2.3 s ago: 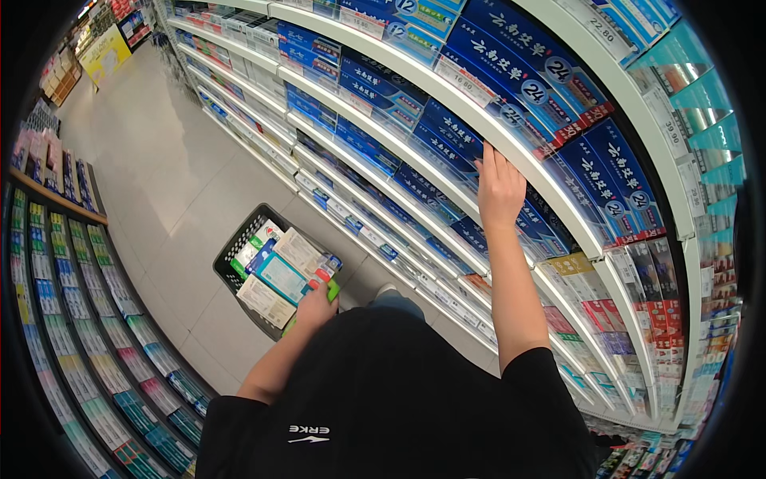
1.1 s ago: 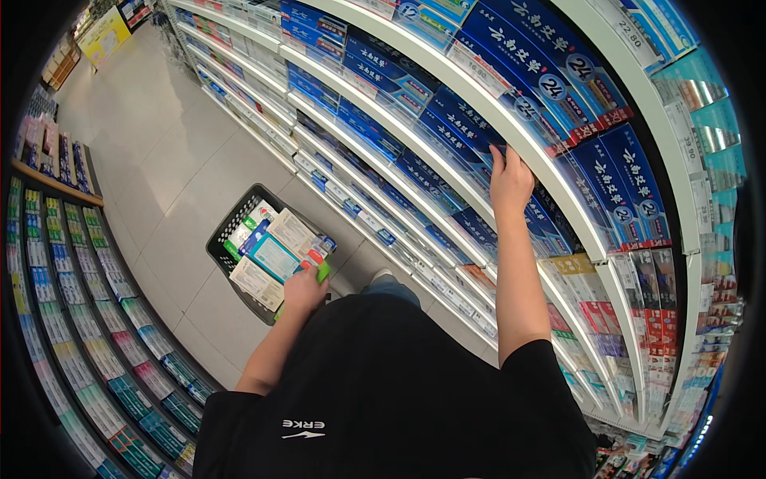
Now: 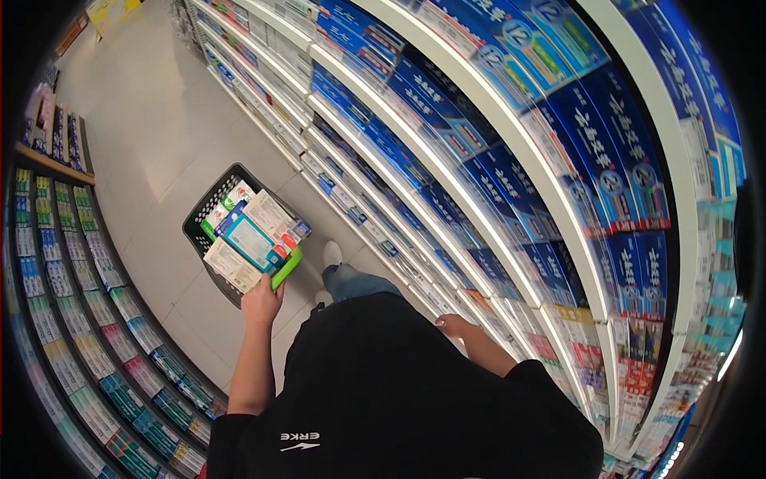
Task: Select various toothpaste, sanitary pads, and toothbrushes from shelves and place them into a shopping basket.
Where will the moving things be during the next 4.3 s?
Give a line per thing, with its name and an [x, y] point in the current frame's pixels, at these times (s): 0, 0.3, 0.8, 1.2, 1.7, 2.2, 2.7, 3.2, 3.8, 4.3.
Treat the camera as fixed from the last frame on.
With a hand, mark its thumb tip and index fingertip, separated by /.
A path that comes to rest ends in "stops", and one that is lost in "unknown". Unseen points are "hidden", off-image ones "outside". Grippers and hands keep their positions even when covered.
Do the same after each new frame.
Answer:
black wheeled shopping basket with green handle: [243, 235] [227, 213] [204, 194] [182, 181] [153, 156] [140, 135] [143, 113] [148, 107] [164, 117] [158, 117]
white and teal BOP toothpaste box: [273, 259] [254, 239] [230, 217] [211, 200] [181, 172] [162, 152] [156, 134] [159, 130] [173, 145] [173, 140]
red and teal Colgate toothpaste box: [280, 251] [261, 231] [237, 209] [217, 192] [187, 163] [168, 144] [162, 128] [165, 124] [182, 139] [183, 133]
red and purple Colgate 360 toothpaste box: [288, 242] [268, 221] [246, 200] [224, 182] [195, 153] [176, 136] [170, 121] [173, 118] [191, 134] [190, 128]
bright blue Yunnan Baiyao toothpaste box: [300, 230] [280, 213] [256, 189] [233, 171] [204, 145] [185, 129] [179, 115] [183, 111] [200, 126] [196, 123]
left hand: [282, 281]/[266, 285] [262, 265]/[246, 268] [237, 242]/[223, 245] [219, 224]/[206, 226] [192, 184]/[183, 192] [167, 161]/[160, 172] [155, 143]/[153, 155] [152, 126]/[152, 140] [175, 129]/[179, 143] [174, 133]/[173, 143]
right hand: [432, 331]/[434, 324] [420, 288]/[422, 288] [386, 236]/[387, 239] [368, 226]/[373, 228] [251, 178]/[243, 160] [191, 164]/[174, 148] [185, 135]/[177, 129] [256, 134]/[262, 136] [237, 202]/[248, 208] [226, 195]/[236, 199]

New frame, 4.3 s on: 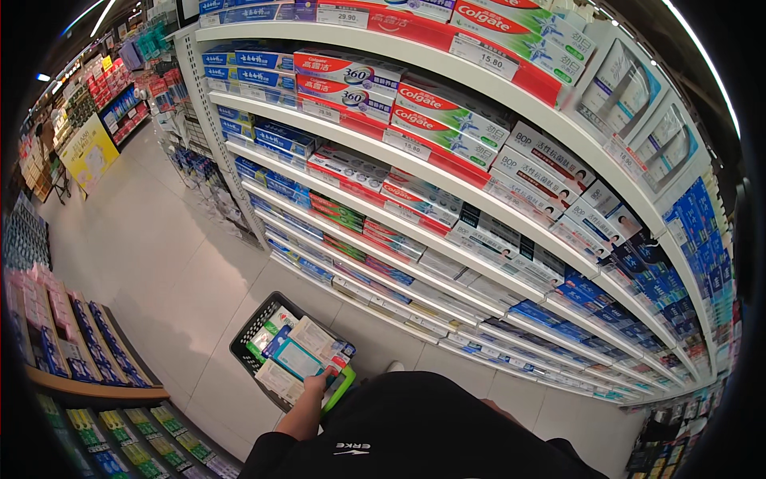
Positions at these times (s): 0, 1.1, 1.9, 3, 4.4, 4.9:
black wheeled shopping basket with green handle: [291, 352] [339, 339] [339, 339] [339, 339] [299, 349] [296, 349]
white and teal BOP toothpaste box: [328, 372] [420, 335] [472, 296] [524, 246] [491, 216] [497, 216]
left hand: [330, 367]/[324, 373] [340, 317]/[383, 320] [458, 353]/[462, 318] [348, 363]/[341, 370] [360, 373]/[348, 374] [360, 373]/[347, 372]
right hand: [466, 411]/[467, 407] [480, 290]/[429, 298] [466, 306]/[456, 291] [523, 256]/[528, 238] [457, 205]/[473, 192] [462, 188]/[469, 179]

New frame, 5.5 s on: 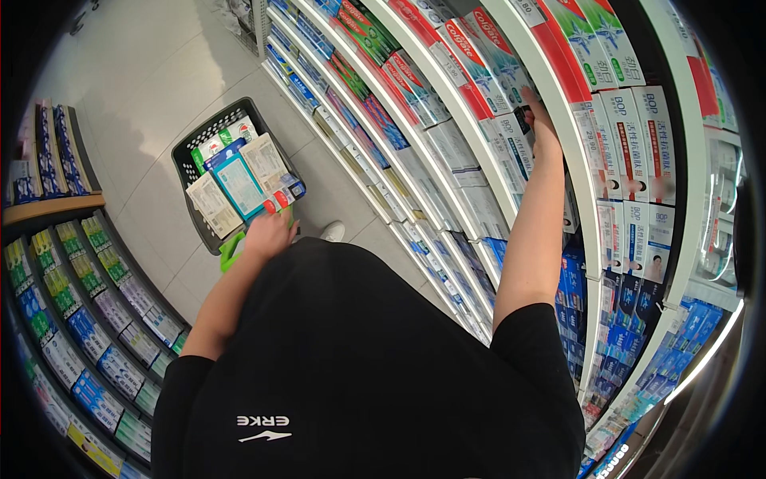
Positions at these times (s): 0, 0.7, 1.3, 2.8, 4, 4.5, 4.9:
red and teal Colgate toothpaste box: [270, 206] [264, 209] [270, 205] [375, 187] [424, 165] [484, 43] [492, 43]
left hand: [296, 224]/[282, 220] [295, 226]/[281, 225] [275, 211]/[250, 203] [304, 241]/[308, 192] [310, 174]/[309, 138] [295, 223]/[277, 222] [295, 225]/[278, 221]
right hand: [520, 94]/[534, 94] [514, 91]/[548, 83] [464, 190]/[468, 172] [439, 178]/[435, 150] [418, 216]/[435, 172] [481, 75]/[495, 47] [493, 70]/[496, 40]

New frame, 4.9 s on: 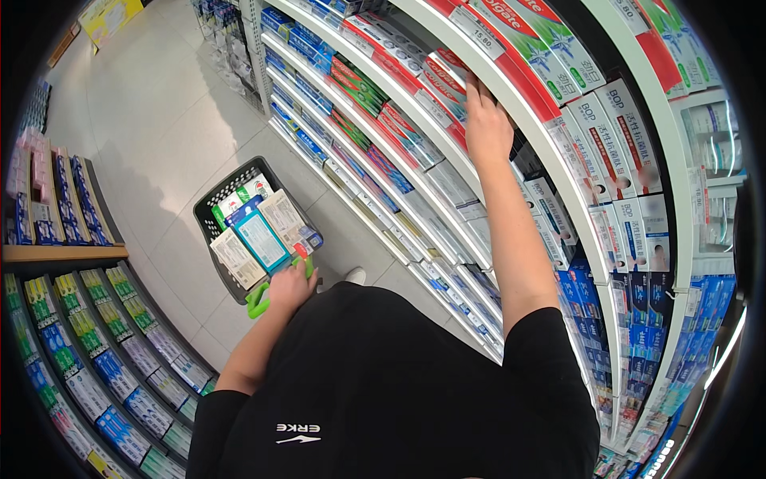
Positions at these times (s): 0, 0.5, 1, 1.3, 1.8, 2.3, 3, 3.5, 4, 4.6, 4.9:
black wheeled shopping basket with green handle: [255, 231] [255, 231] [253, 229] [249, 224] [235, 204] [217, 179] [220, 175] [211, 169] stops
red and teal Colgate toothpaste box: [467, 81] [468, 80] [471, 85] [470, 86] [470, 87] [450, 73] stops
red and purple Colgate 360 toothpaste box: [303, 248] [301, 248] [299, 246] [295, 239] [277, 213] [255, 184] [257, 189] [228, 179] [238, 126] [273, 89] [322, 88]
bright blue Yunnan Baiyao toothpaste box: [314, 239] [312, 238] [310, 236] [305, 230] [288, 204] [263, 175] [267, 179] [262, 168] stops
left hand: [315, 273]/[299, 271] [315, 273]/[300, 269] [314, 270]/[299, 264] [309, 264]/[295, 263] [292, 238]/[278, 240] [271, 208]/[256, 218] [259, 182]/[241, 193] [225, 178]/[222, 179] [190, 160]/[227, 143] [246, 173]/[258, 121] [244, 164]/[238, 142]
right hand: [474, 107]/[472, 77] [467, 93]/[483, 81] [459, 92]/[486, 75] [454, 101]/[486, 78] [459, 109]/[493, 88] [454, 124]/[474, 95] [419, 271]/[420, 274] [386, 272]/[393, 268] [317, 106]/[319, 90] [291, 102]/[284, 109] [321, 93]/[329, 85]

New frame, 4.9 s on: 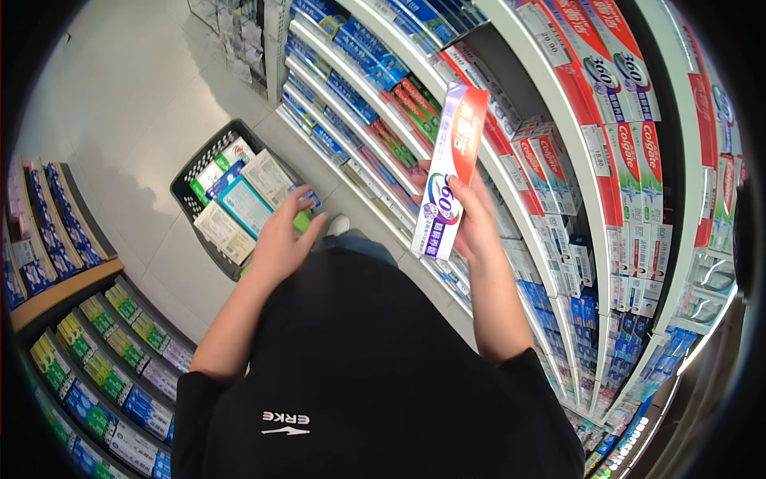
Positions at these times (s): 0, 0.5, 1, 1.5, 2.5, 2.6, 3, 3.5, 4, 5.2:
red and purple Colgate 360 toothpaste box: [450, 171] [488, 71] [488, 70] [483, 74] [483, 71] [482, 72] [477, 76] [475, 76] [496, 96] [496, 96]
bright blue Yunnan Baiyao toothpaste box: [310, 198] [310, 197] [309, 199] [309, 197] [309, 197] [307, 197] [306, 196] [304, 198] [308, 197] [338, 180]
left hand: [322, 223]/[305, 189] [316, 245]/[303, 225] [314, 243]/[303, 226] [315, 242]/[303, 224] [315, 244]/[304, 226] [314, 245]/[303, 226] [313, 245]/[303, 225] [314, 245]/[302, 227] [281, 215]/[262, 220] [299, 245]/[316, 208]
right hand: [451, 179]/[441, 152] [484, 98]/[507, 75] [494, 91]/[508, 67] [484, 91]/[498, 72] [481, 82]/[499, 66] [471, 71]/[495, 48] [446, 57]/[454, 23] [458, 82]/[485, 55] [454, 186]/[451, 169] [403, 216]/[415, 183]

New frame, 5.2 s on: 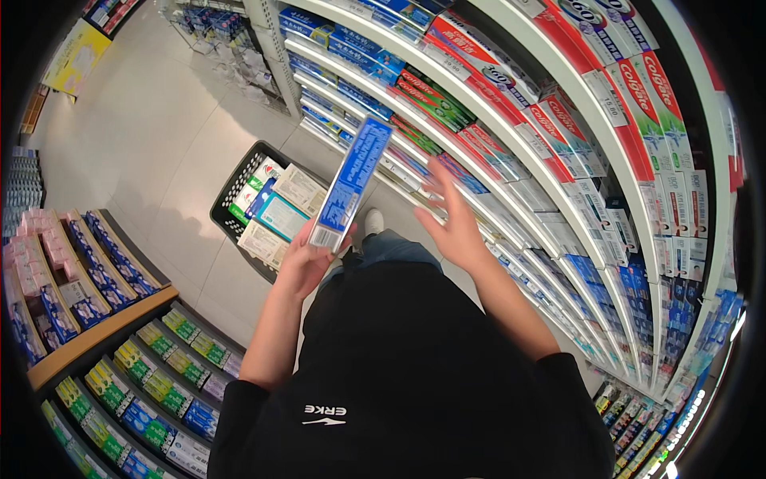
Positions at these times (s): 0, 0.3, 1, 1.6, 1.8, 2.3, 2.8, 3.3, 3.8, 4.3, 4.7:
black wheeled shopping basket with green handle: [270, 211] [270, 211] [270, 211] [278, 209] [274, 207] [258, 203] [259, 203] [255, 202] [249, 201] [245, 200] [242, 200]
bright blue Yunnan Baiyao toothpaste box: [351, 183] [386, 189] [437, 133] [385, 7] outside outside outside outside outside outside outside
left hand: [323, 250]/[337, 212] [356, 271]/[355, 213] [399, 225]/[398, 169] [316, 254]/[314, 263] [310, 252]/[307, 265] [295, 241]/[294, 254] [294, 242]/[293, 255] [293, 239]/[291, 253] [293, 234]/[292, 246] stops
right hand: [419, 206]/[427, 171] [426, 158]/[439, 114] [451, 152]/[433, 133] [414, 59]/[421, 16] [397, 19]/outside outside [400, 12]/outside outside outside outside outside

